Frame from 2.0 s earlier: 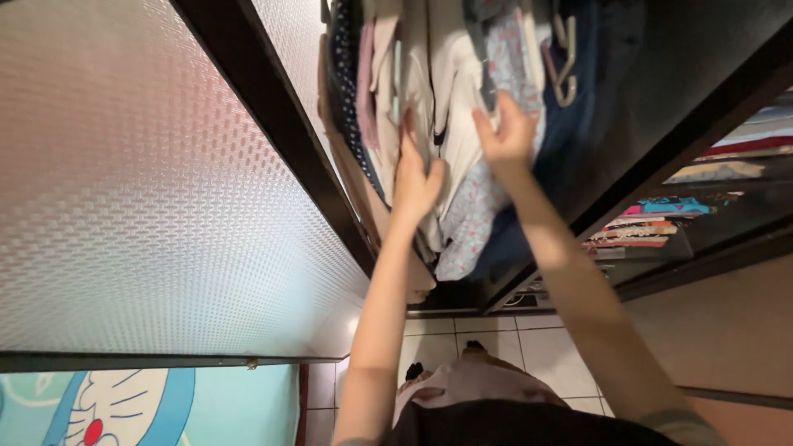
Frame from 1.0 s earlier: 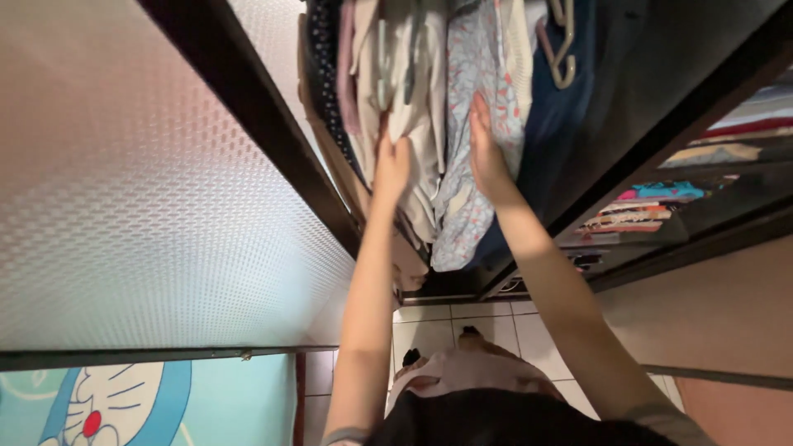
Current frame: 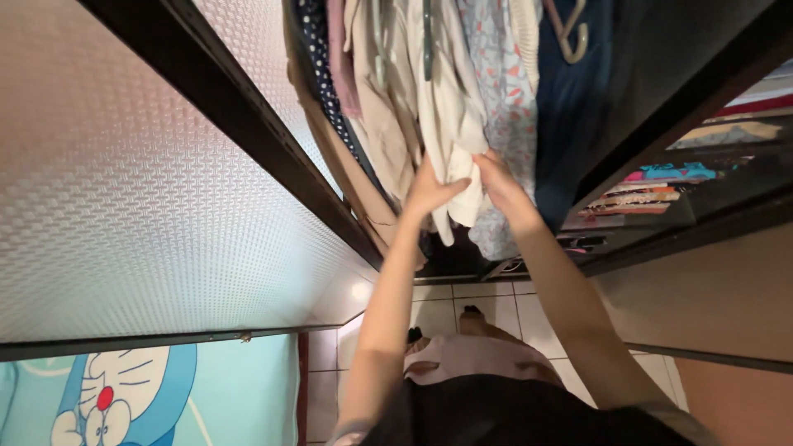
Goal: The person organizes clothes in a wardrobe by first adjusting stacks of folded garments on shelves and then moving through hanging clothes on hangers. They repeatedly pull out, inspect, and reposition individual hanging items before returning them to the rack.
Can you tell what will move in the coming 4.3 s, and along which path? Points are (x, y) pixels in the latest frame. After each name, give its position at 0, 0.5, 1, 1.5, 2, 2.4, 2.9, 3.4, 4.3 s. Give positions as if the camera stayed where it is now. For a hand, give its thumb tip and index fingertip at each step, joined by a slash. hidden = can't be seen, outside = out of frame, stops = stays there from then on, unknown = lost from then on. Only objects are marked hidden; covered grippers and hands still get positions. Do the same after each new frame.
off-white shirt on green hanger: (450, 111) (441, 123) (440, 123) (435, 93) (435, 68) (438, 86) (425, 88) (438, 70) (435, 116)
beige long-sleeved shirt: (387, 130) (387, 130) (387, 130) (387, 130) (387, 130) (387, 130) (387, 130) (361, 106) (401, 124)
light blue floral garment: (508, 111) (508, 111) (508, 111) (485, 77) (480, 109) stops
left hand: (471, 182)/(441, 134) (408, 184)/(406, 185) (422, 176)/(404, 179) (444, 193)/(418, 154) (411, 75)/(412, 42) (432, 134)/(432, 122) (415, 172)/(398, 145) (389, 163)/(381, 136) (388, 212)/(358, 184)
right hand: (463, 147)/(461, 142) (459, 168)/(479, 145) (469, 174)/(476, 155) (472, 130)/(481, 96) (456, 35)/(451, 35) (446, 110)/(449, 99) (406, 189)/(407, 142) (409, 111)/(423, 56) (378, 175)/(409, 148)

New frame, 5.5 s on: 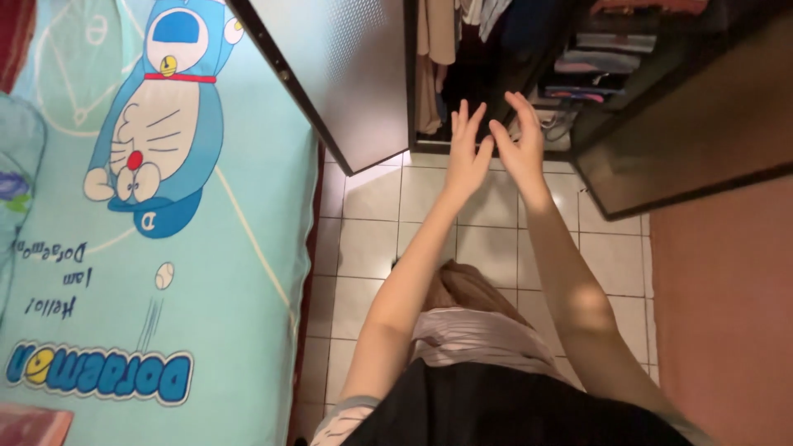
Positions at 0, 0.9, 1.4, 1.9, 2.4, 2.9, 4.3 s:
left hand: (490, 137)/(483, 104) (444, 322)/(433, 286) (447, 389)/(434, 354) outside outside (360, 401)/(342, 359) (457, 151)/(439, 96)
right hand: (493, 121)/(508, 93) (461, 319)/(481, 297) (464, 387)/(482, 369) outside outside (380, 427)/(429, 385) (462, 157)/(502, 102)

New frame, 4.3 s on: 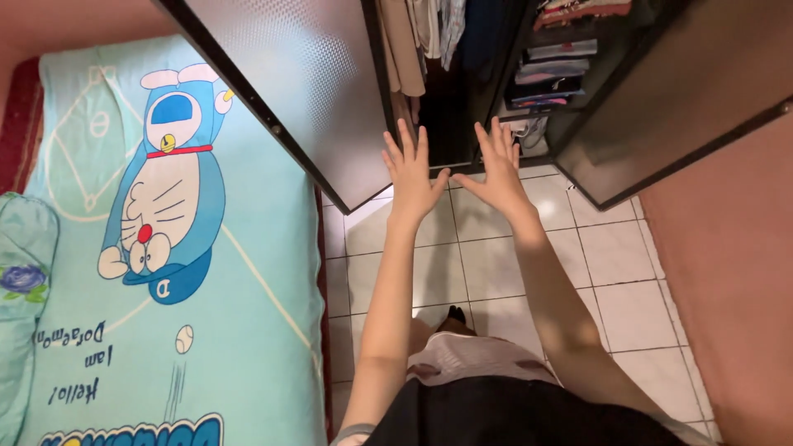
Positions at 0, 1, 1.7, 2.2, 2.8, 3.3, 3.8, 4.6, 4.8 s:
tan garment: (401, 56) (401, 56) outside outside outside outside outside outside outside
left hand: (447, 172)/(422, 128) outside outside outside outside outside outside outside outside
right hand: (452, 177)/(477, 123) outside outside outside outside outside outside outside outside

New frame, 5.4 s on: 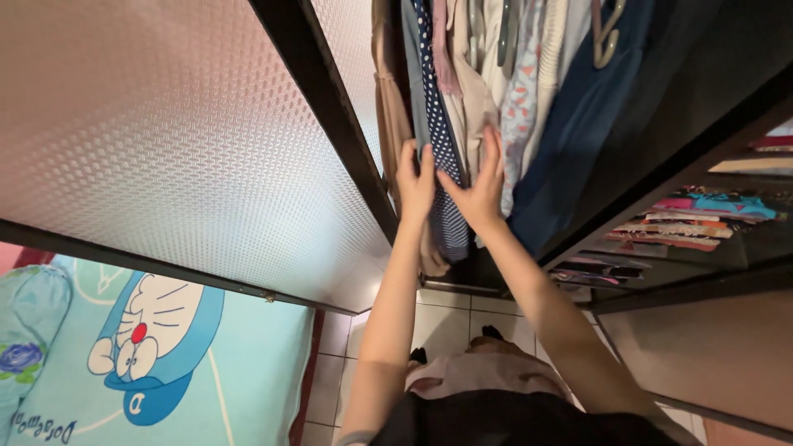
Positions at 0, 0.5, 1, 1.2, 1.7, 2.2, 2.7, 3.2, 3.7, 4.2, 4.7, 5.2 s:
gray shirt with red print: (419, 111) (418, 128) (417, 138) (418, 147) (378, 109) stops
navy polka-dot garment: (441, 142) (467, 142) (463, 148) (451, 145) (441, 122) (449, 145) (424, 155) (422, 155) (381, 142) stops
beige long-sleeved shirt: (475, 111) (475, 111) (475, 111) (475, 111) (475, 111) (475, 111) (475, 111) (475, 111) (442, 111) (467, 132) (455, 144) (457, 156)
left hand: (428, 146)/(426, 138) (420, 150)/(400, 154) (419, 197)/(400, 165) (424, 206)/(409, 169) (464, 225)/(443, 198) (468, 197)/(429, 156) (431, 216)/(425, 190) (432, 226)/(420, 193) (433, 151)/(420, 114) (441, 166)/(432, 169) (423, 216)/(426, 206) (446, 233)/(441, 237)
right hand: (440, 168)/(487, 129) (482, 144)/(489, 143) (482, 150)/(492, 152) (468, 160)/(476, 161) (452, 168)/(461, 169) (499, 181)/(492, 180) (434, 260)/(438, 244) (444, 300)/(451, 281) (451, 130)/(468, 110) (481, 140)/(496, 132) (471, 204)/(482, 194) (451, 242)/(465, 247)

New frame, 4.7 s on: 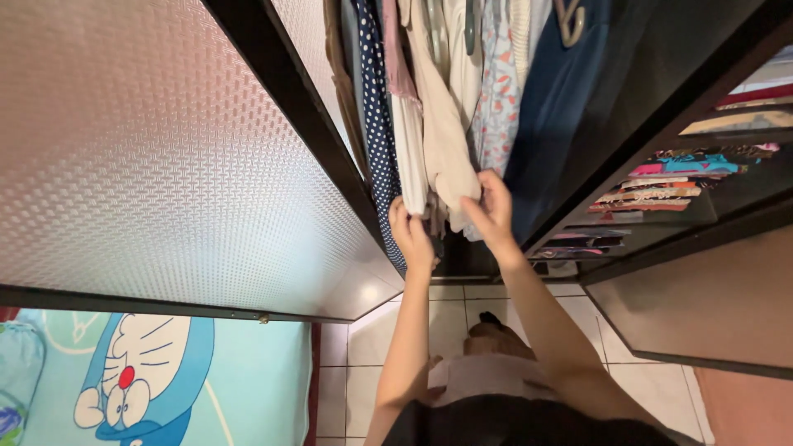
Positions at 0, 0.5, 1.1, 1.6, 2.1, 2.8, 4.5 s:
beige long-sleeved shirt: (439, 136) (439, 148) (438, 155) (436, 155) (437, 150) (423, 122) (423, 122)
light blue floral garment: (497, 105) (497, 105) (497, 105) (497, 105) (497, 105) (497, 105) (514, 66)
left hand: (413, 213)/(414, 203) (437, 227)/(433, 232) (449, 270)/(445, 275) (460, 254)/(441, 236) (460, 247)/(434, 232) (434, 93)/(438, 72) (498, 174)/(486, 131)
right hand: (460, 194)/(469, 183) (444, 235)/(458, 238) (456, 256)/(461, 253) (452, 269)/(453, 261) (453, 257)/(459, 239) (445, 86)/(486, 43) (503, 150)/(520, 120)

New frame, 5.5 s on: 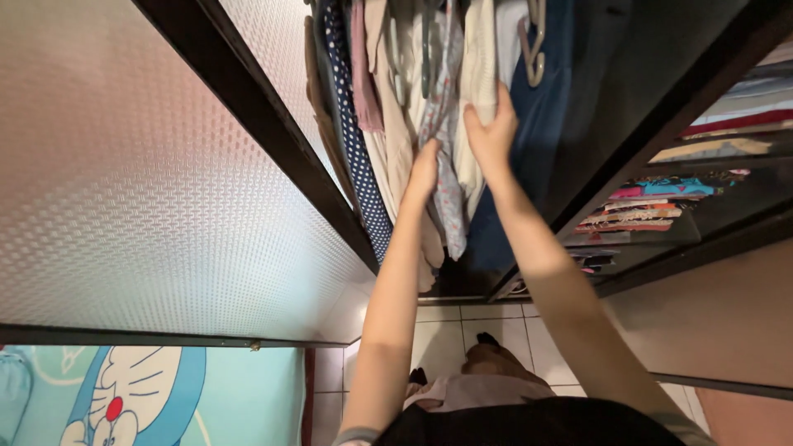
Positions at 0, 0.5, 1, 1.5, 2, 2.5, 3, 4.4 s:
light blue floral garment: (440, 118) (441, 106) (461, 112) (435, 99) (435, 112) stops
cream knit cardigan: (477, 99) (500, 127) (497, 138) (481, 147) (482, 149) (484, 159) (493, 161) (486, 213)
left hand: (438, 148)/(443, 145) (438, 152)/(426, 130) (466, 186)/(473, 170) (431, 170)/(426, 154) (432, 181)/(427, 168) (435, 193)/(428, 175) (425, 216)/(434, 203) (481, 298)/(482, 290)
right hand: (464, 107)/(495, 76) (503, 149)/(511, 122) (486, 197)/(500, 178) (528, 204)/(530, 192) (535, 249)/(530, 237) (563, 256)/(563, 255) (589, 268)/(588, 265) (500, 294)/(501, 291)

